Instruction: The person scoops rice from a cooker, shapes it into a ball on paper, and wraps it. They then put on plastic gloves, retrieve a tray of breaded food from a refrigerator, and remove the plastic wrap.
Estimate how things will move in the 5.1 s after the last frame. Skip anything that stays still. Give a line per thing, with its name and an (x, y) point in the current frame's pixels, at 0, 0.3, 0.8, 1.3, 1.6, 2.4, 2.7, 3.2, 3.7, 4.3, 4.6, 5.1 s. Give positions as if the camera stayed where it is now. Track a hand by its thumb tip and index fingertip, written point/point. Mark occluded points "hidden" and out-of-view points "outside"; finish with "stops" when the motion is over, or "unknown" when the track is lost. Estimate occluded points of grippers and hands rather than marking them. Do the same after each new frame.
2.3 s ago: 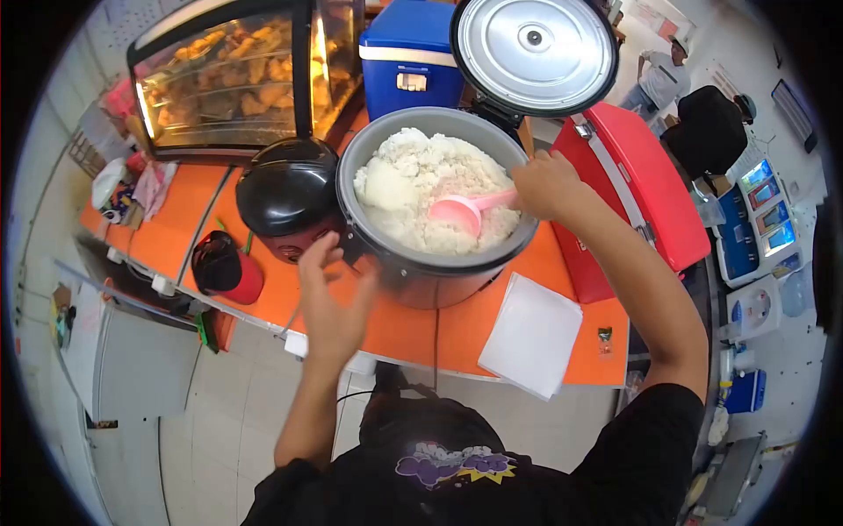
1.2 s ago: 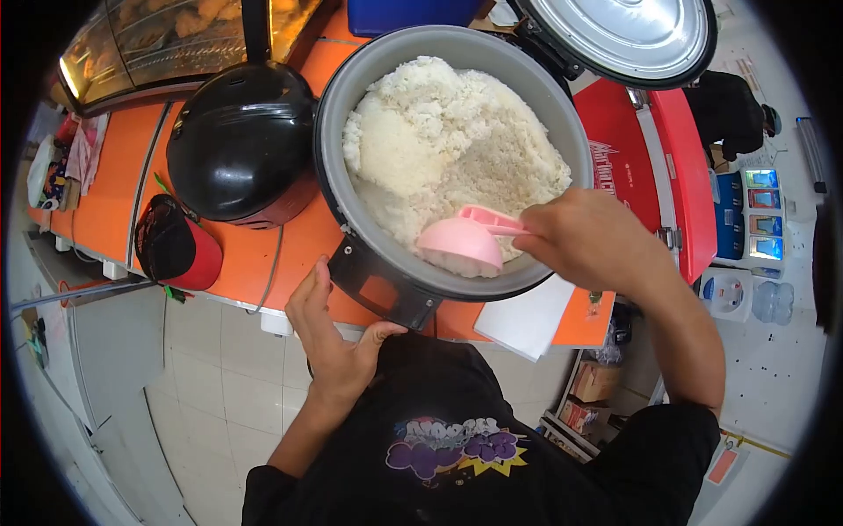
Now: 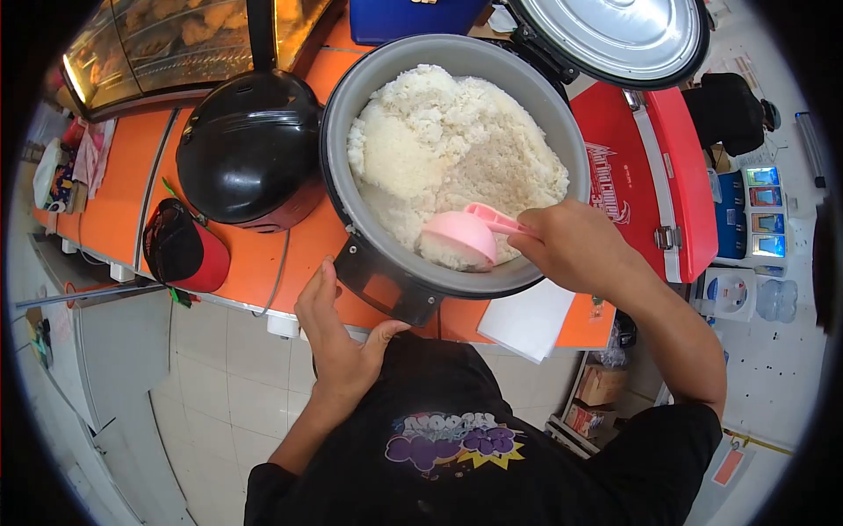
pink plastic rice scoop: (465, 234) (455, 240) (494, 211) (505, 179) (495, 201) (455, 238) (464, 235) (619, 235) (557, 306) (534, 303) (534, 297) (536, 294)
ball of rice: hidden hidden (479, 236) (471, 229) (471, 229) (451, 256) (459, 255) (612, 225) (556, 306) hidden hidden hidden
left hand: (403, 326)/(326, 266) (405, 323)/(326, 264) (403, 322)/(325, 266) (405, 323)/(326, 264) (406, 323)/(325, 264) (400, 319)/(327, 265) (402, 318)/(330, 265) (398, 327)/(385, 323) (504, 356)/(523, 337) (504, 352)/(524, 338) stops
right hand: (522, 236)/(541, 246) (515, 244)/(535, 248) (538, 216)/(559, 219) (559, 210)/(576, 214) (542, 208)/(560, 221) (517, 236)/(538, 239) (527, 228)/(544, 228) (653, 259)/(631, 273) (576, 327)/(568, 334) (536, 336)/(554, 310) (539, 332)/(549, 304) (539, 329)/(552, 303)

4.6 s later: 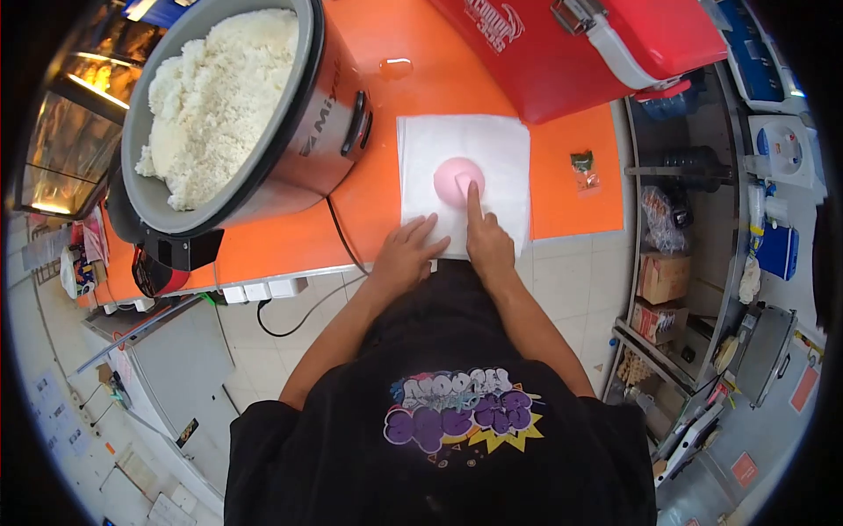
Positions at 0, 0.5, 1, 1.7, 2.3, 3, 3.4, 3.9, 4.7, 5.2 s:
pink plastic rice scoop: (460, 183) (461, 179) (519, 170) (513, 179) stops
left hand: (426, 262)/(447, 242) (424, 265)/(447, 237) (102, 398)/(65, 348) unknown
right hand: (476, 227)/(472, 186) (475, 223)/(476, 184) (521, 200)/(538, 184) unknown

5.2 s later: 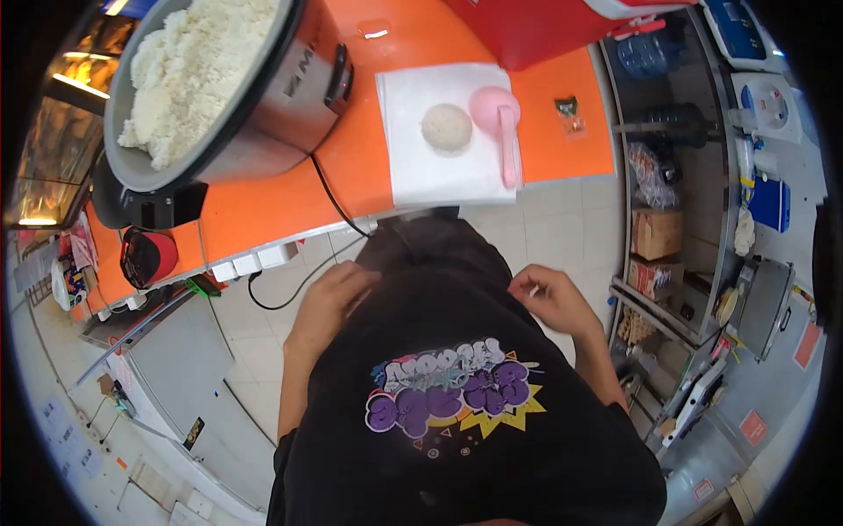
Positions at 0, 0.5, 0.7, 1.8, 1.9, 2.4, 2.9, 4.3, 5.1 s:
pink plastic rice scoop: (499, 120) (499, 120) (499, 120) (555, 114) (534, 98) (441, 127) (445, 134) (538, 123) (538, 123)
left hand: (371, 297)/(378, 281) (359, 306)/(365, 290) (351, 311)/(358, 297) (408, 188)/(399, 138) (407, 181)/(399, 131) (414, 176)/(398, 115) (419, 175)/(393, 112) (415, 187)/(406, 182) (391, 174)/(402, 159)
right hand: (517, 292)/(516, 285) (522, 302)/(515, 289) (508, 284)/(502, 274) (547, 134)/(557, 136) (534, 129)/(544, 123) (455, 160)/(462, 126) (460, 166)/(468, 131) (488, 190)/(494, 187) (500, 178)/(496, 160)

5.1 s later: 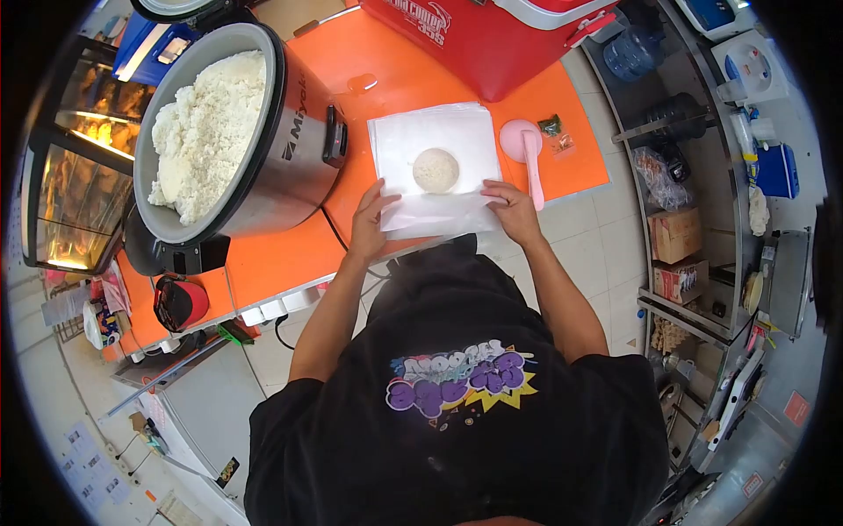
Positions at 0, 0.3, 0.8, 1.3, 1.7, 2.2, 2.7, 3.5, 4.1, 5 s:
ball of rice: (435, 171) (436, 187) hidden hidden hidden hidden hidden (437, 187) (435, 184) (464, 174)
white wrapping paper sheet: (436, 171) (437, 181) (438, 186) (438, 186) (438, 178) (440, 174) (439, 191) (437, 186) (436, 184) (463, 174)
left hand: (393, 218)/(400, 203) (396, 229)/(403, 223) (392, 195)/(396, 199) (411, 191)/(373, 172) (408, 165)/(390, 135) (409, 157)/(413, 143) (413, 207)/(416, 197) (405, 182)/(405, 167) (427, 208)/(417, 184) (445, 170)/(436, 168)
right hand: (494, 207)/(486, 191) (491, 228)/(485, 213) (482, 182)/(489, 192) (469, 182)/(499, 162) (463, 161)/(467, 135) (466, 145)/(464, 143) (471, 204)/(468, 195) (471, 172)/(467, 164) (463, 193)/(455, 179) (471, 171)/(482, 165)

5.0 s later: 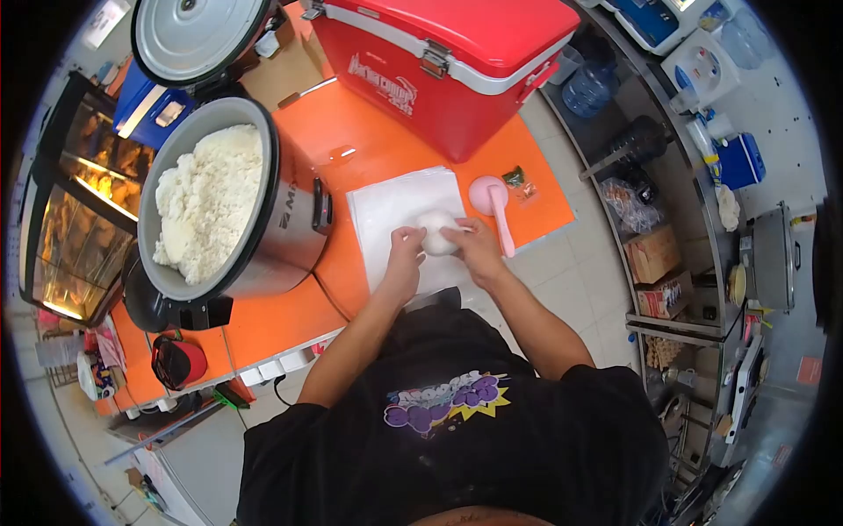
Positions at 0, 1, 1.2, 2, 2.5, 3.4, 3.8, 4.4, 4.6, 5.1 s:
white wrapping paper sheet: (439, 233) (503, 159) (503, 159) hidden hidden hidden hidden hidden hidden hidden
left hand: (421, 231)/(414, 230) (363, 411)/(359, 407) (404, 466)/(405, 465) outside outside unknown
right hand: (445, 229)/(454, 223) (507, 210)/(523, 194) (423, 367)/(417, 353) (359, 490)/(358, 483) outside outside outside outside outside outside

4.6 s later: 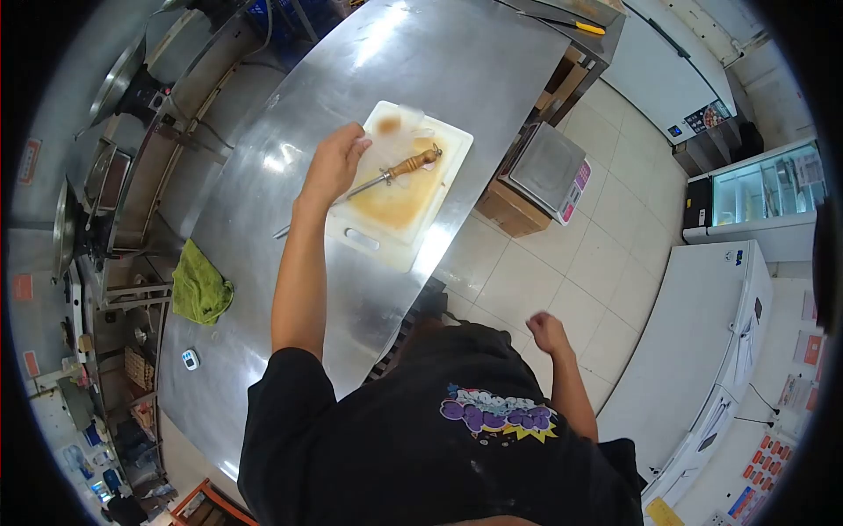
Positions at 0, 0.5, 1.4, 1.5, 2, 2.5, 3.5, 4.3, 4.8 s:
clear plastic glove: (390, 137) (366, 160) (465, 163) (508, 170) (656, 218) (728, 194) (759, 114) (753, 105) (751, 101)
clear plastic glove: hidden hidden (531, 204) (567, 219) (697, 264) (739, 230) (766, 132) (760, 116) (757, 108)
left hand: (370, 146)/(365, 144) (360, 162)/(358, 163) (520, 189)/(503, 185) (556, 207)/(543, 196) (665, 247)/(669, 242) (735, 220)/(738, 217) (765, 131)/(766, 131) (755, 107)/(756, 106) (752, 100)/(753, 100)
right hand: (528, 321)/(533, 323) (374, 182)/(381, 166) (544, 206)/(542, 201) (581, 225)/(578, 214) (701, 269)/(706, 267) (741, 244)/(738, 243) (760, 129)/(760, 129) (755, 112)/(758, 114) (758, 110)/(757, 111)

